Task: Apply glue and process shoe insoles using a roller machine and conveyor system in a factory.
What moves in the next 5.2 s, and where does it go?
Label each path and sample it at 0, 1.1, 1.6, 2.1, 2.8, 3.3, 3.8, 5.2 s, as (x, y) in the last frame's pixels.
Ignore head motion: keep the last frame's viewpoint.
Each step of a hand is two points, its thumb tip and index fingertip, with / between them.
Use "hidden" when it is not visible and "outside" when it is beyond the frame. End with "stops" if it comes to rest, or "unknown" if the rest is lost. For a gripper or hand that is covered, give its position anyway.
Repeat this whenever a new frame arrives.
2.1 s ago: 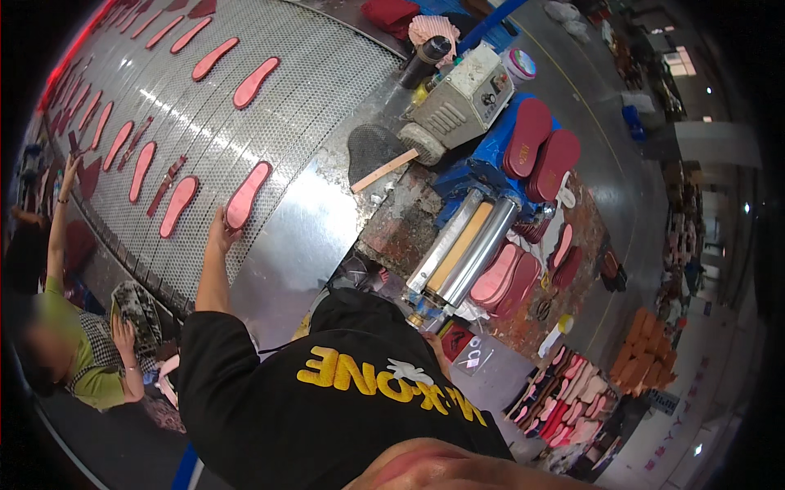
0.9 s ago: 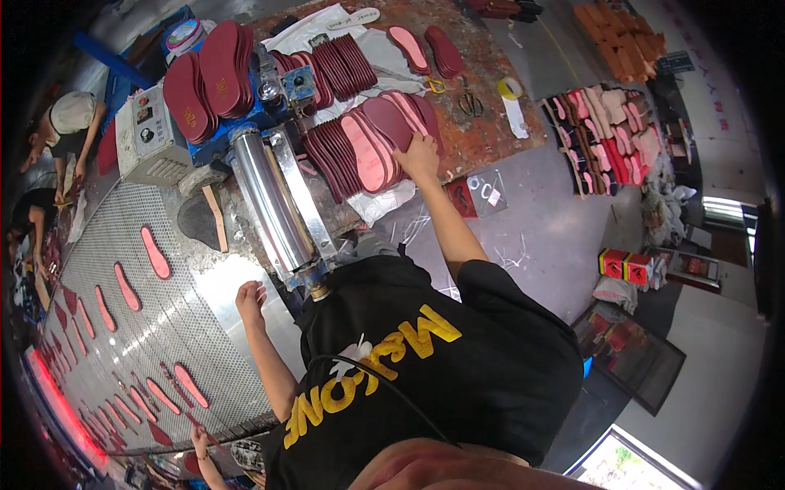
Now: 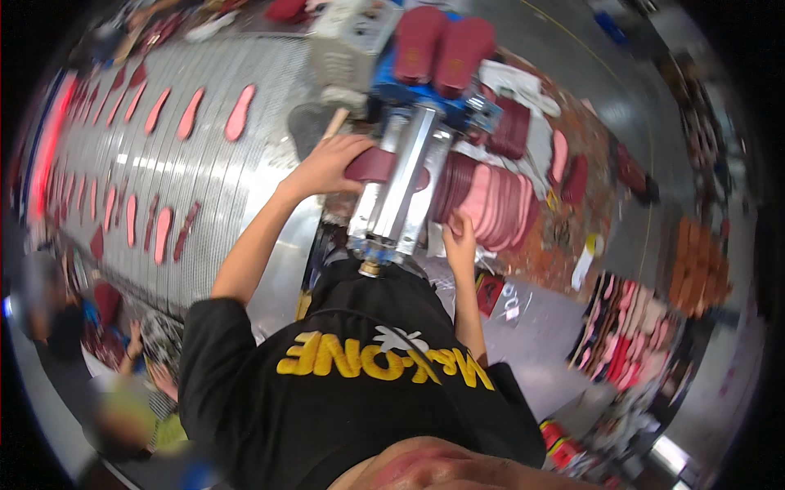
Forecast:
maroon insole with pink underside: (380, 168) (183, 243) stops
maroon insole with pink underside: (464, 54) (464, 54) (464, 54) (477, 46) (455, 207) (337, 177) (221, 188) (305, 123)
left hand: (358, 185)/(372, 141) (216, 261)/(223, 256) (243, 233)/(246, 235) (298, 232)/(296, 226) (353, 182)/(366, 153) (332, 187)/(349, 148) (225, 194)/(239, 194) (293, 213)/(298, 213)
right hand: (445, 227)/(456, 213) (428, 276)/(426, 273) (465, 105)/(474, 93) (470, 65)/(502, 63) (480, 225)/(487, 199) (449, 250)/(452, 237) (436, 301)/(436, 301) (497, 219)/(531, 227)

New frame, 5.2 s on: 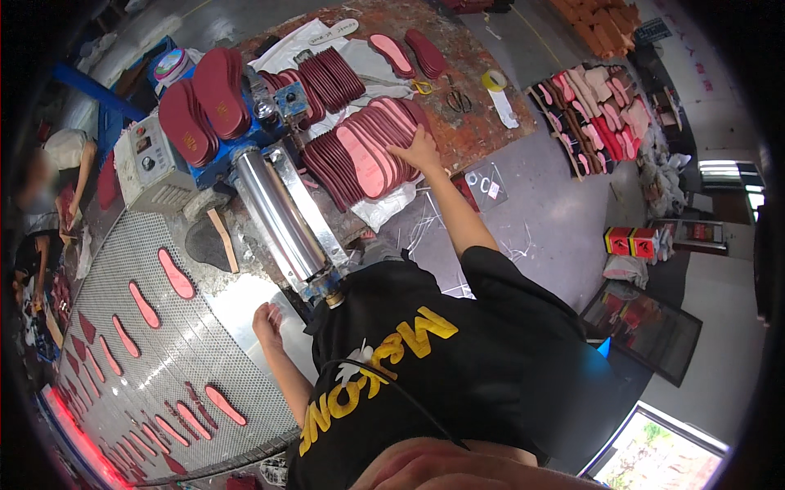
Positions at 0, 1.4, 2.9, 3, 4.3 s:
stack of maroon and pink insoles: (380, 145) (380, 238) (387, 253) (386, 252) (436, 255)
left hand: (262, 307)/(265, 303) (339, 181)/(344, 171) (407, 210)/(382, 187) (406, 211)/(379, 188) (424, 271)/(392, 249)
right hand: (390, 150)/(422, 125) (422, 241)/(374, 223) (408, 244)/(372, 229) (408, 245)/(371, 229) (517, 214)/(448, 220)

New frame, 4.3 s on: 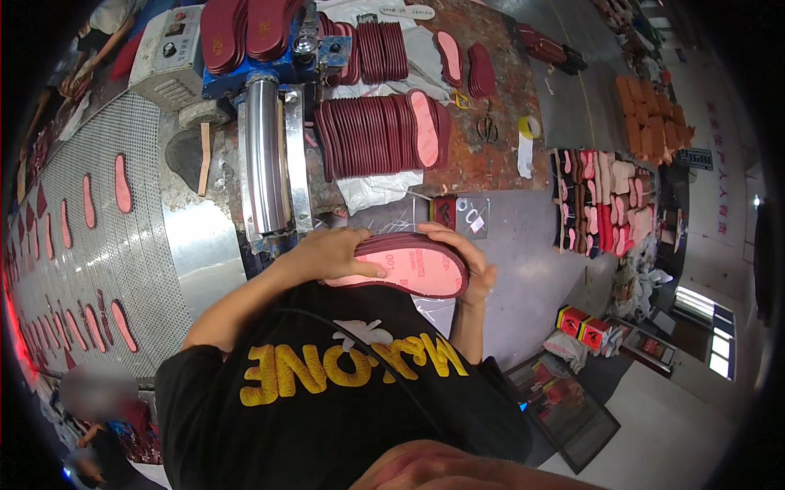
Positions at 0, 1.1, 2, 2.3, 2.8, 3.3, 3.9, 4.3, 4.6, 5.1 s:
stack of maroon and pink insoles: (402, 266) (343, 136) stops
maroon insole with pink underside: hidden (377, 123) (344, 147) (278, 174) (196, 205) (143, 302) (125, 332) stops
maroon insole with pink underside: hidden hidden (377, 109) (371, 107) (379, 110) (387, 105) (379, 104) (333, 150) (278, 160) (201, 201)
left hand: (383, 276)/(361, 241) (306, 232)/(309, 227) (230, 208)/(226, 178) (250, 207)/(249, 155) (213, 225)/(207, 195) (150, 300)/(152, 286) (175, 263)/(181, 255) (227, 192)/(224, 162) (245, 195)/(240, 143) (211, 223)/(203, 198)
right hand: (500, 263)/(429, 237) (373, 123)/(390, 117) (379, 161)/(385, 128) (361, 131)/(372, 112) (373, 139)/(399, 121) (383, 125)/(407, 123) (383, 127)/(406, 103) (362, 164)/(363, 127) (361, 138)/(379, 114) (363, 140)/(387, 134)

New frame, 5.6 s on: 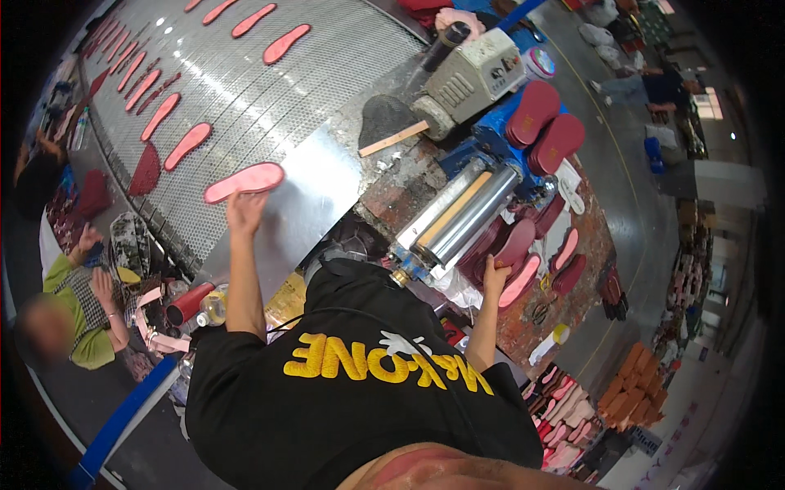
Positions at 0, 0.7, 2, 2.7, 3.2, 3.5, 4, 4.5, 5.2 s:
maroon insole with pink underside: (244, 183) (216, 175) stops
maroon insole with pink underside: (557, 143) (560, 138) (411, 174) (293, 158) (300, 55) stops
maroon insole with pink underside: (514, 247) hidden (516, 242) (512, 241) (514, 242) (516, 243) (499, 236) (435, 174) (262, 202)
maroon insole with pink underside: hidden hidden hidden hidden hidden hidden (532, 248) (511, 248) (508, 247)
left hand: (237, 189)/(247, 180) (332, 213)/(337, 212) (377, 173)/(411, 153) (262, 158)/(280, 157) (276, 129)/(287, 135) (342, 186)/(345, 189) (433, 203)/(453, 175) (395, 173)/(422, 145) (263, 203)/(267, 199)
right hand: (490, 255)/(506, 260) (537, 146)/(562, 153) (482, 253)/(512, 256) (488, 256)/(515, 254) (488, 257)/(513, 255) (497, 266)/(516, 269) (493, 259)/(508, 234) (480, 264)/(506, 259) (476, 265)/(508, 259)

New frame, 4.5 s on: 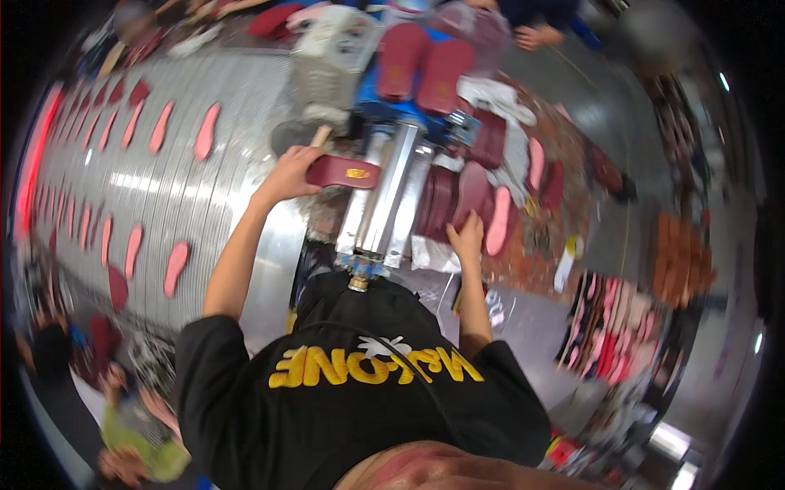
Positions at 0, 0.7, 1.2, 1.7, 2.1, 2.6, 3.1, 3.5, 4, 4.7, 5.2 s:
maroon insole with pink underside: (342, 173) (229, 271) (205, 279) (212, 268) hidden hidden hidden (210, 284) stops
maroon insole with pink underside: (444, 76) (444, 76) (444, 76) (444, 76) (448, 68) (475, 203) (369, 182) (278, 200) (225, 208) (222, 140) (222, 140)
left hand: (317, 189)/(326, 151) (233, 270)/(236, 265) (215, 281)/(218, 279) (208, 266)/(203, 265) (225, 272)/(223, 276) (276, 212)/(273, 200) (328, 198)/(346, 160) (269, 216)/(276, 201) (212, 217)/(226, 210) (277, 250)/(275, 249) (284, 296)/(269, 292)
right hand: (450, 226)/(474, 208) (448, 229)/(477, 207) (448, 227)/(475, 206) (482, 124)/(501, 112) (440, 90)/(469, 85) (527, 211)/(520, 208) (465, 208)/(479, 206) (446, 217)/(476, 213) (450, 219)/(476, 219) (575, 326)/(452, 197) unknown

